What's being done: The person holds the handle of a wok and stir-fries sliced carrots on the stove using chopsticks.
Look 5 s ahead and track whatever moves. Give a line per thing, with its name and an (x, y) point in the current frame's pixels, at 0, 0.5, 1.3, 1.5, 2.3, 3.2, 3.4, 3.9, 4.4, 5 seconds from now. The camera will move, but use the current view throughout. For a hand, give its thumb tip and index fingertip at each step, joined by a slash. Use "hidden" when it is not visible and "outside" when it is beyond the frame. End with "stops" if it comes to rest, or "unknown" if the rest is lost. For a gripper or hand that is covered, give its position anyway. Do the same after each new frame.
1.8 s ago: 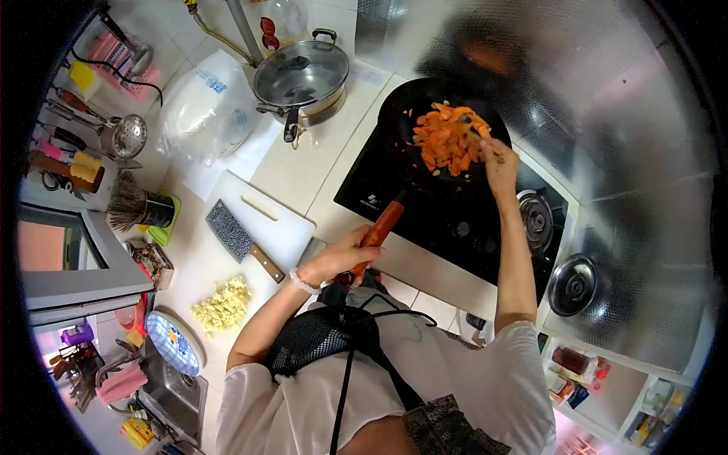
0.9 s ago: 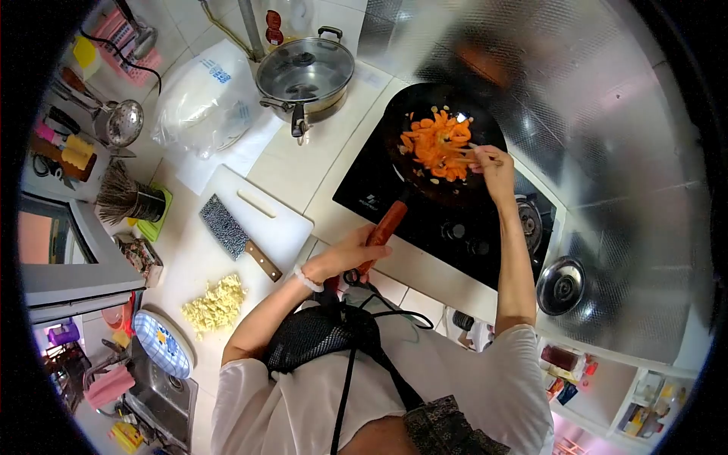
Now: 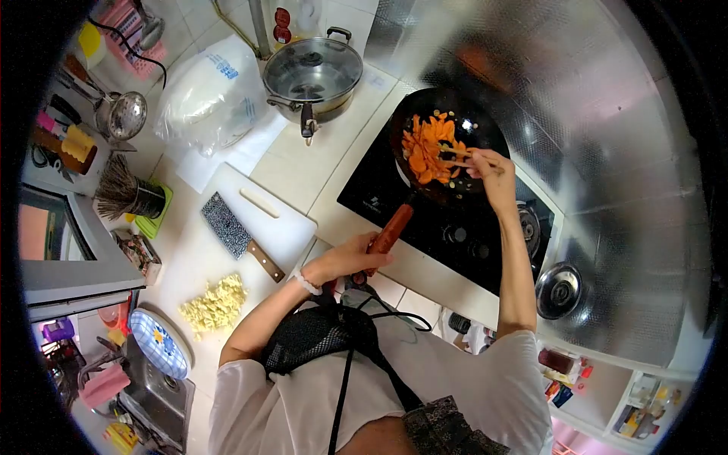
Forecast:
pair of wooden chopsticks: (468, 159) (493, 140) (471, 139) (485, 116) (483, 110) (493, 151) (510, 159) (484, 178) (492, 146) (478, 177)
sliced carrots: (432, 148) (456, 145) (446, 157) (448, 157) (447, 158) (443, 160) (444, 160) (435, 152) (443, 147) (442, 152)
right hand: (476, 153)/(470, 155) (501, 135)/(497, 136) (481, 134)/(477, 139) (494, 114)/(490, 118) (494, 106)/(489, 116) (511, 138)/(504, 147) (529, 150)/(524, 156) (503, 164)/(495, 169) (504, 141)/(497, 144) (481, 171)/(476, 173)

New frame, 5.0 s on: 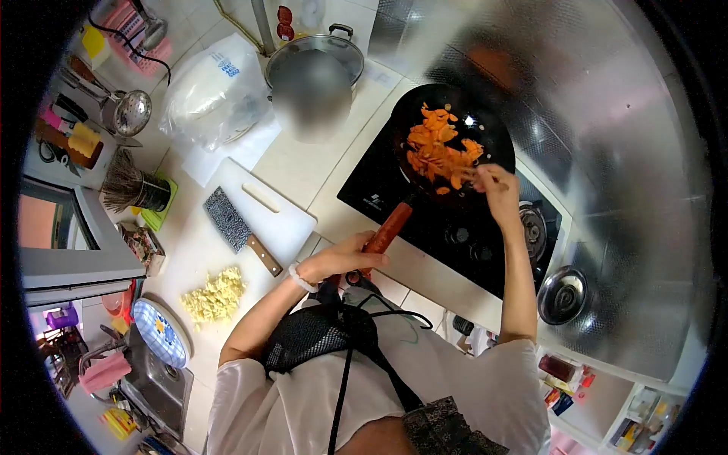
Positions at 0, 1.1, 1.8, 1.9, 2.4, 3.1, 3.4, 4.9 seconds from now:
pair of wooden chopsticks: (478, 174) (500, 148) (479, 146) (475, 140) (475, 161) (494, 185) (482, 165) (467, 154)
right hand: (481, 169)/(477, 171) (505, 143)/(502, 145) (484, 133)/(478, 136) (480, 133)/(475, 136) (490, 154)/(485, 156) (506, 178)/(499, 182) (493, 157)/(486, 162) (470, 138)/(467, 146)

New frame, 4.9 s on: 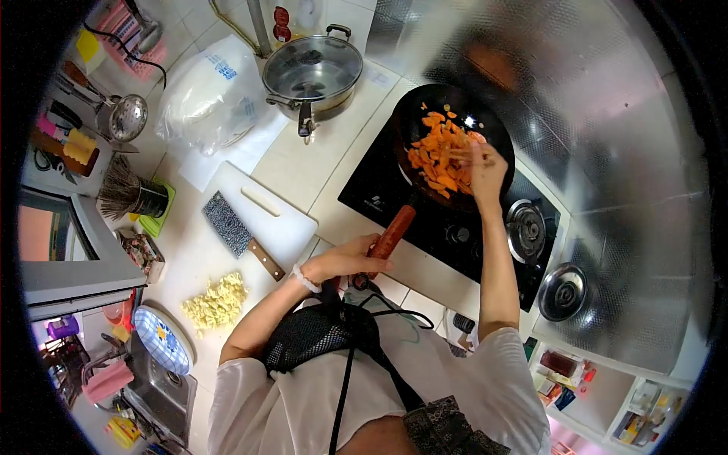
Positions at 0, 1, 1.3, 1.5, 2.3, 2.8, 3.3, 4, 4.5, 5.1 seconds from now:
pair of wooden chopsticks: (469, 155) (465, 158) (462, 160) (499, 162) (466, 181) (471, 162) (487, 174) (481, 206) (489, 216) (525, 310)
left hand: (395, 265)/(387, 255) (393, 267)/(386, 257) (396, 267)/(386, 256) (398, 268)/(391, 254) (395, 270)/(387, 254) (388, 264)/(382, 252) (387, 258)/(385, 245) (379, 259)/(378, 259) (361, 270)/(365, 267) (282, 262)/(297, 260)
right hand: (472, 139)/(469, 147) (468, 149)/(464, 153) (463, 153)/(461, 155) (504, 162)/(500, 160) (466, 179)/(467, 175) (472, 158)/(473, 155) (488, 169)/(488, 168) (487, 203)/(484, 205) (494, 214)/(492, 214) (545, 347)/(543, 331)

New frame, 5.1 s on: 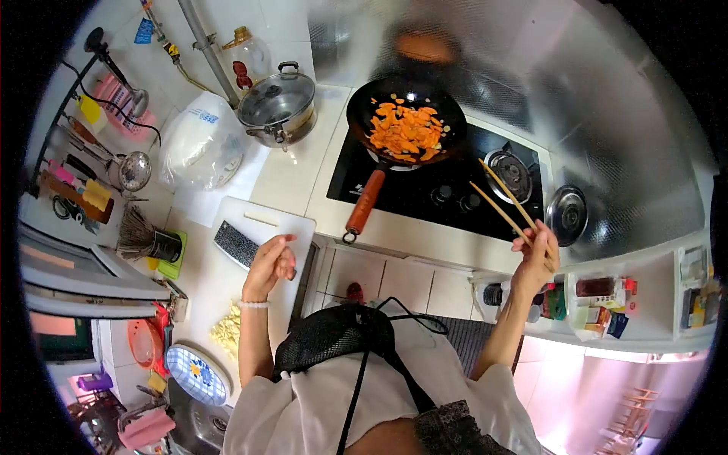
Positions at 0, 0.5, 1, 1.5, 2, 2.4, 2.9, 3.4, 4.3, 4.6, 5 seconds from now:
pair of wooden chopsticks: (507, 205) (545, 295) (557, 291) (557, 290) (552, 283) (544, 268) (533, 249) (539, 230) (543, 231) (541, 228) (537, 222)
left hand: (283, 238)/(297, 239) (346, 311)/(350, 316) (339, 376)/(332, 374) (346, 367)/(339, 369) (341, 347)/(337, 351) (328, 320)/(325, 327) (327, 324)/(322, 326) (343, 330)/(341, 334) (353, 330)/(349, 334) (348, 330)/(345, 332) (354, 328)/(349, 333)
right hand: (545, 230)/(538, 220) (582, 316)/(572, 309) (586, 316)/(577, 307) (585, 314)/(576, 306) (581, 311)/(571, 300) (575, 300)/(565, 289) (568, 280)/(559, 268) (577, 257)/(567, 247) (579, 253)/(566, 245) (577, 249)/(565, 241) (575, 244)/(563, 235)

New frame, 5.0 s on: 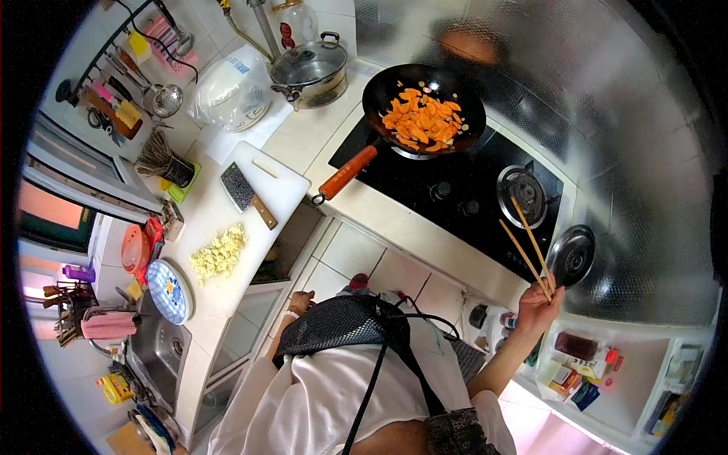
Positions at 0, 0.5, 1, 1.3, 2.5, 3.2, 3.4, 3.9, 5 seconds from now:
pair of wooden chopsticks: (528, 249) (526, 248) (532, 249) (548, 250) (532, 233) (464, 140) (447, 135) (431, 133) (409, 123)
left hand: (316, 295)/(311, 298) (315, 291)/(315, 296) (312, 274)/(313, 279) (320, 264)/(323, 270) (315, 214)/(322, 214) (344, 190)/(341, 168) (344, 185)/(341, 156) (344, 189)/(341, 162) (346, 188)/(342, 164)
right hand: (563, 288)/(552, 273) (563, 286)/(551, 273) (565, 286)/(553, 270) (589, 296)/(576, 275) (588, 286)/(569, 261) (497, 154)/(494, 152) (470, 131)/(469, 134) (440, 117)/(445, 132) (417, 112)/(418, 114)

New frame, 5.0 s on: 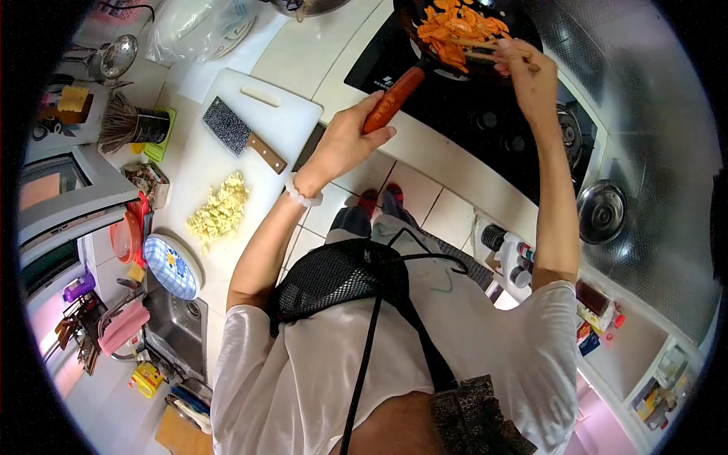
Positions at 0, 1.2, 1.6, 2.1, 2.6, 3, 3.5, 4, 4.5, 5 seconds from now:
pair of wooden chopsticks: (485, 51) (492, 38) (512, 20) (473, 23) (494, 2) outside (481, 1) outside (496, 13) (499, 28)
sliced carrots: (458, 28) (458, 27) (461, 28) (447, 32) (463, 38) (462, 40) (464, 42) (461, 43) (460, 45) (466, 41)
right hand: (502, 42)/(495, 41) (508, 38)/(506, 38) (524, 22)/(522, 24) (478, 14)/(473, 16) outside/(502, 6) outside outside outside outside/(494, 10) (509, 29)/(506, 31)

